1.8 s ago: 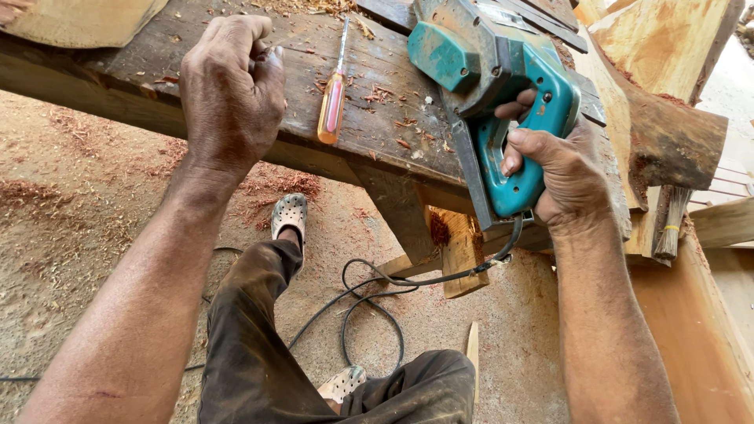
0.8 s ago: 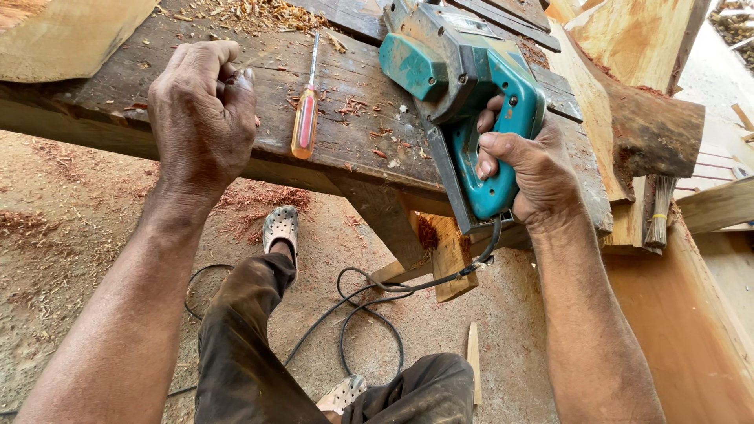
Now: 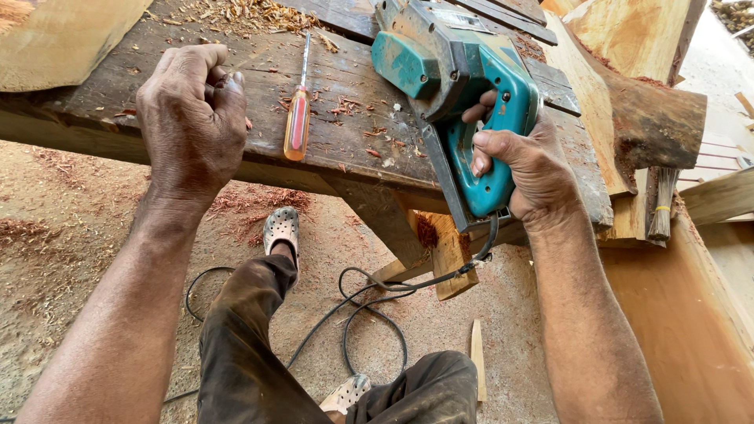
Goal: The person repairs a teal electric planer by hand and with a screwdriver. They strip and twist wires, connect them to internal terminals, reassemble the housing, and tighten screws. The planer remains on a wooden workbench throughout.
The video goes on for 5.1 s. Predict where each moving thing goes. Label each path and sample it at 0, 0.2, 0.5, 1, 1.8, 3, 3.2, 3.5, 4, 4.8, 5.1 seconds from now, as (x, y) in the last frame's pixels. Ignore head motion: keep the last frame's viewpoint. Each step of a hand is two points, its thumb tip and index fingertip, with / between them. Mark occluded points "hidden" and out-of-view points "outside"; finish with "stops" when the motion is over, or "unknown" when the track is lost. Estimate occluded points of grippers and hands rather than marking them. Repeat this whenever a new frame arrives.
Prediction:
red and orange handled screwdriver: (299, 106) (299, 106) (299, 106) (299, 106) (299, 106) (275, 84) (284, 85) (294, 85) (293, 72) (294, 79) (296, 78)
left hand: (227, 77)/(224, 66) (229, 77)/(226, 68) (228, 75)/(228, 70) (214, 76)/(219, 73) (304, 130)/(266, 88) (266, 107)/(247, 104) (280, 107)/(264, 100) (291, 96)/(273, 97) (292, 84)/(275, 84) (292, 89)/(275, 86) (293, 89)/(276, 91)
right hand: (481, 140)/(486, 101) (481, 141)/(486, 104) (480, 142)/(488, 105) (482, 145)/(488, 104) (483, 139)/(490, 107) (501, 168)/(496, 158) (497, 158)/(487, 162) (494, 159)/(495, 160) (579, 108)/(578, 95) (486, 88)/(486, 90) (487, 92)/(483, 90)

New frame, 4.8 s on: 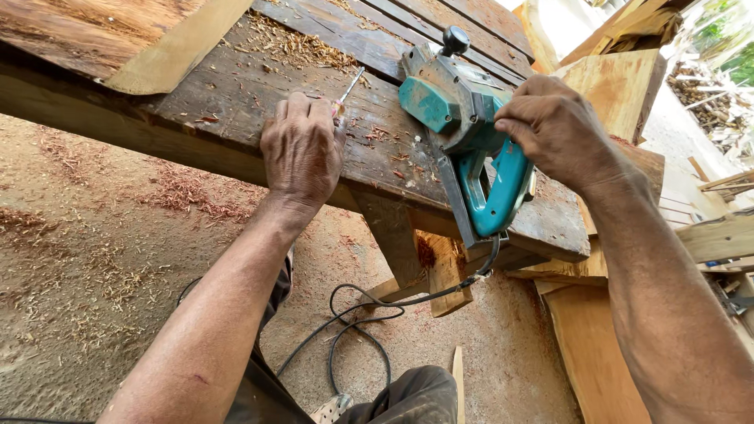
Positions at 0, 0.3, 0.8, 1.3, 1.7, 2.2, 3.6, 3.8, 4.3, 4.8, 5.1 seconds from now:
red and orange handled screwdriver: (339, 108) (339, 108) (347, 91) (415, 131) (428, 124) (434, 121) (442, 117) (432, 125) (434, 120) (435, 117) (440, 109)
left hand: (337, 117)/(323, 112) (336, 116)/(321, 117) (332, 100)/(338, 112) (399, 134)/(398, 130) (419, 123)/(417, 123) (428, 116)/(420, 122) (434, 131)/(404, 125) (429, 125)/(401, 145) (438, 107)/(401, 139) (444, 99)/(417, 128) (450, 110)/(423, 103)
right hand: (497, 132)/(496, 134) (496, 136)/(492, 134) (498, 130)/(523, 109) (492, 134)/(511, 121) (489, 130)/(516, 116) (488, 128)/(516, 117) (474, 132)/(478, 124) (475, 134)/(477, 127) (478, 134)/(487, 123) (484, 133)/(493, 124) (488, 133)/(498, 126)

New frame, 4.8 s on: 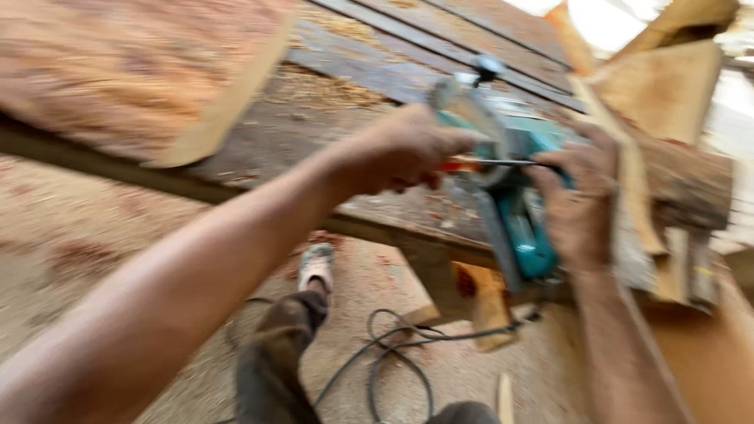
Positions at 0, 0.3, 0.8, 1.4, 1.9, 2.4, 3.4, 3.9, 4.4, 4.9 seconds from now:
red and orange handled screwdriver: (474, 163) (478, 154) (475, 149) (470, 155) (472, 157) (489, 157) (473, 157) (478, 156) (494, 158) (497, 159)
left hand: (483, 146)/(455, 175) (490, 158)/(460, 148) (489, 142)/(442, 144) (481, 126)/(443, 165) (490, 137)/(453, 166) (475, 149)/(441, 156) (489, 136)/(458, 158) (504, 152)/(452, 147) (484, 191)/(452, 153) (473, 161)/(454, 156)
right hand: (529, 172)/(539, 163) (533, 171)/(543, 164) (529, 167)/(536, 160) (530, 170)/(537, 158) (530, 169)/(539, 161) (529, 170)/(544, 163) (526, 185)/(567, 174) stops

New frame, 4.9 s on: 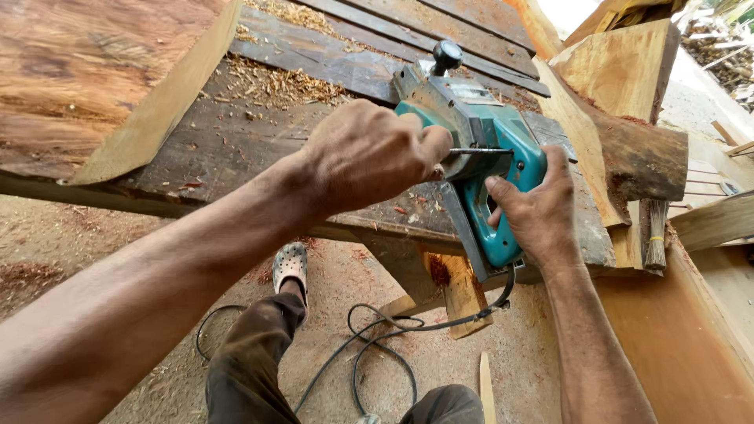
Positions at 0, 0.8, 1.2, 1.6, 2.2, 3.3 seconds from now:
red and orange handled screwdriver: (455, 151) (435, 152) (447, 148) (459, 152) stops
left hand: (431, 154)/(412, 149) (458, 146)/(422, 144) (444, 171)/(398, 154) (451, 147)/(411, 170) (450, 153)/(412, 170) (450, 154)/(396, 154)

